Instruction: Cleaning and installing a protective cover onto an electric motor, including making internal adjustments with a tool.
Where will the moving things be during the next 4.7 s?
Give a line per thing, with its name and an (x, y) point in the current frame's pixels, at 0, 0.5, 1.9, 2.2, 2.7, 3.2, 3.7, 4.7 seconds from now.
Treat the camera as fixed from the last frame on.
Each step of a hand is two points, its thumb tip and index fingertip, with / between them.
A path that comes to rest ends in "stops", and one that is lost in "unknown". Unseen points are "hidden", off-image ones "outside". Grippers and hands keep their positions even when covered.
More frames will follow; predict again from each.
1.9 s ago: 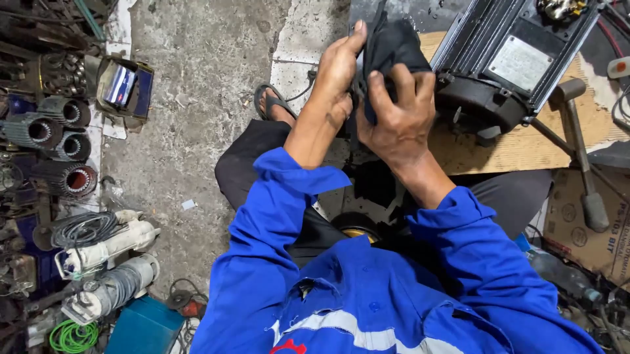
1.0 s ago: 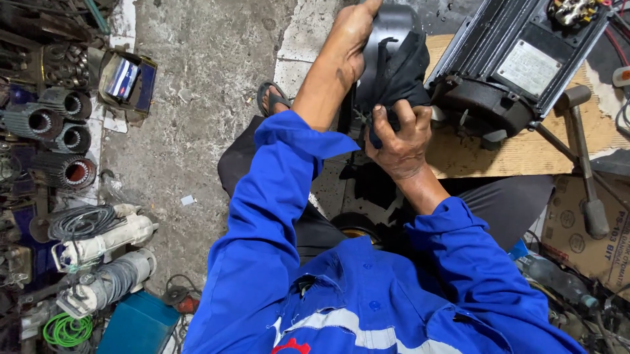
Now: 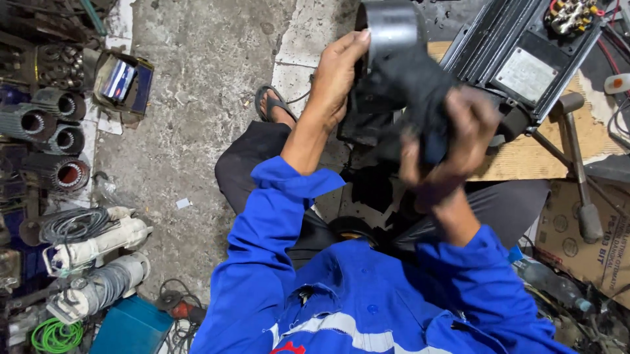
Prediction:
black motor fan cover: (391, 44) (363, 62) (384, 52) (381, 67) (363, 68) (353, 75) (353, 81) (352, 81)
dark cleaning rag: (413, 98) (370, 47) (388, 96) (388, 123) (391, 93) (361, 30) (366, 61) (362, 39)
left hand: (363, 36)/(381, 35) (350, 1)/(373, 9) (375, 24)/(388, 41) (369, 17)/(379, 29) (353, 41)/(367, 48) (348, 53)/(364, 79) (332, 30)/(355, 49) (342, 34)/(360, 46)
right hand: (412, 132)/(447, 94) (362, 42)/(373, 31) (365, 120)/(369, 102) (371, 141)/(376, 130) (380, 103)/(385, 91) (364, 30)/(373, 13) (369, 69)/(374, 63) (361, 39)/(369, 26)

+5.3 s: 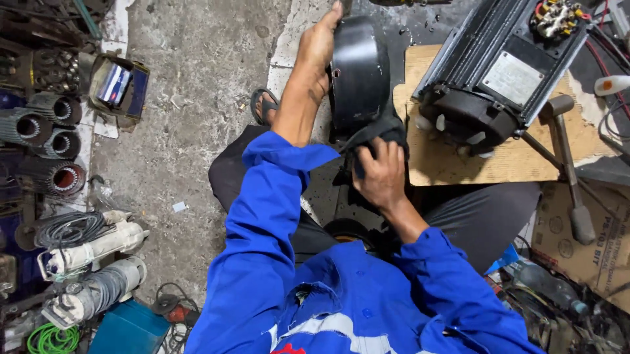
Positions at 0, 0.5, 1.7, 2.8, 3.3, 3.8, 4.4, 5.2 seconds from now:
black motor fan cover: (359, 75) (361, 81) (351, 88) (357, 88) (349, 84) (359, 82) (339, 89) (326, 101)
dark cleaning rag: (379, 136) (395, 132) (361, 72) (379, 156) (353, 51) (381, 146) (389, 164) (353, 73)
left hand: (335, 8)/(352, 22) (349, 58)/(359, 76) (333, 50)/(353, 54) (323, 41)/(340, 45) (313, 67)/(321, 80) (332, 19)/(350, 29) (285, 70)/(302, 70) (295, 68)/(308, 77)
right hand: (358, 159)/(364, 149) (399, 153)/(413, 130) (371, 53)/(378, 31) (371, 176)/(371, 164) (339, 90)/(343, 84) (360, 176)/(362, 163) (397, 184)/(395, 167) (345, 81)/(344, 66)

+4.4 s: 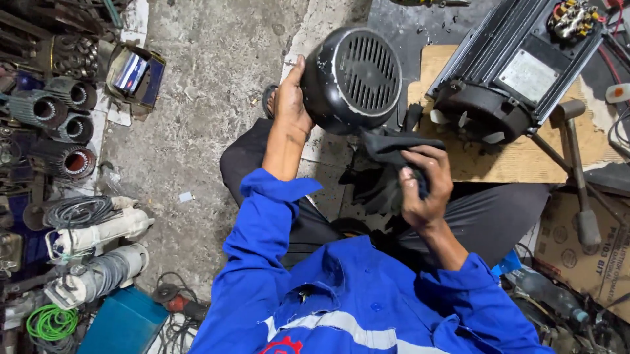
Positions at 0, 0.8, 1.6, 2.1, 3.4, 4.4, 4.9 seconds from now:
black motor fan cover: (351, 80) (337, 91) (339, 87) (340, 80) (347, 93) (341, 93) (355, 86)
dark cleaning rag: (399, 152) (366, 62) (347, 40) (351, 31) (409, 47) (366, 67) (401, 106)
left hand: (299, 58)/(316, 60) (310, 56)/(321, 67) (310, 51)/(318, 81) (301, 57)/(316, 86) (298, 78)/(313, 80) (308, 68)/(325, 88) (302, 68)/(320, 82)
right hand: (405, 173)/(404, 156) (358, 70)/(358, 54) (321, 44)/(346, 32) (351, 30)/(356, 23) outside (343, 89)/(341, 76) (413, 98)/(423, 77)

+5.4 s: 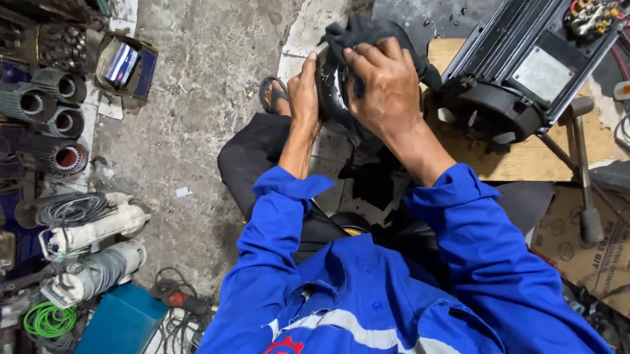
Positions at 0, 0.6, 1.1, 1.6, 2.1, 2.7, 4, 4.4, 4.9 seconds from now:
black motor fan cover: (346, 87) (355, 80) (361, 83) (362, 86) (363, 90) (356, 87) (354, 78) (362, 72) (353, 79)
dark cleaning rag: (379, 44) (385, 69) (397, 84) (396, 115) (399, 143) (417, 169) (375, 65) (396, 87) (379, 65)
left hand: (310, 57)/(326, 81) (312, 56)/(324, 82) (310, 64)/(328, 84) (312, 66)/(327, 78) (310, 70)/(327, 85) (304, 71)/(321, 75) (318, 59)/(331, 75) (313, 59)/(328, 73) (305, 65)/(323, 75)
right hand: (357, 73)/(348, 49) (381, 57)/(386, 42) (395, 74)/(403, 77) (393, 111)/(404, 106) (400, 133)/(407, 116) (433, 166)/(427, 159) (380, 42)/(386, 30) (366, 114)/(364, 102) (385, 23)/(394, 5)

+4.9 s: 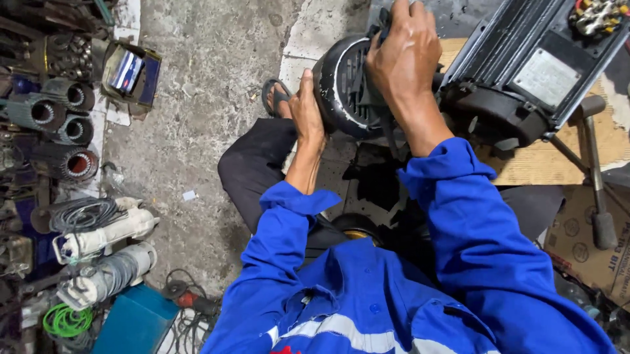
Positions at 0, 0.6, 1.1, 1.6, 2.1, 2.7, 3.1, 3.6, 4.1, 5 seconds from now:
black motor fan cover: (354, 87) (352, 90) (347, 93) (312, 88) (335, 88) (341, 104) (352, 112) (363, 111) (351, 103) (353, 113)
dark cleaning rag: (379, 74) (369, 70) (386, 121) (388, 167) (389, 142) (372, 98) (401, 110) (414, 131) (402, 187) (379, 99)
left hand: (305, 75)/(324, 84) (301, 81)/(318, 83) (301, 87)/(312, 89) (269, 90)/(296, 94) (273, 95)/(293, 97) (298, 94)/(309, 93) (307, 106)/(321, 103) (312, 116)/(327, 111) (307, 95)/(320, 94) (305, 108)/(317, 101)
right hand: (385, 31)/(393, 13) (377, 29)/(381, 16) (403, 99)/(407, 95) (398, 141)/(399, 142) (424, 100)/(403, 93) (371, 54)/(377, 55) (421, 86)/(419, 97) (418, 138)/(417, 138) (419, 172)/(416, 172) (366, 55)/(373, 55)

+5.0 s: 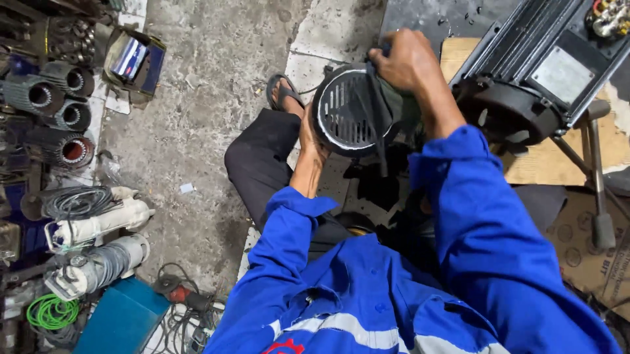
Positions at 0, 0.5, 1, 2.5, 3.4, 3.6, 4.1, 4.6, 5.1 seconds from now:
black motor fan cover: (356, 109) (368, 104) (320, 108) (339, 75) (359, 65) (348, 96) (353, 79) (401, 67) (402, 91)
dark cleaning rag: (384, 93) (318, 101) (453, 49) (399, 152) hidden hidden (423, 132) (431, 79) (423, 110)
left hand: (310, 103)/(321, 97) (302, 102)/(303, 97) (261, 123)/(272, 138) (338, 141)/(311, 124) (305, 124)/(286, 93) (321, 105)/(306, 51) (354, 71)/(316, 42) (410, 92)/(381, 49) (423, 122)/(391, 65)
right hand: (373, 51)/(380, 51) (283, 69)/(285, 61) outside (393, 84)/(390, 87) (412, 74)/(413, 47) (397, 84)/(396, 55) (452, 118)/(458, 111) (384, 98)/(388, 92) (396, 100)/(395, 96)

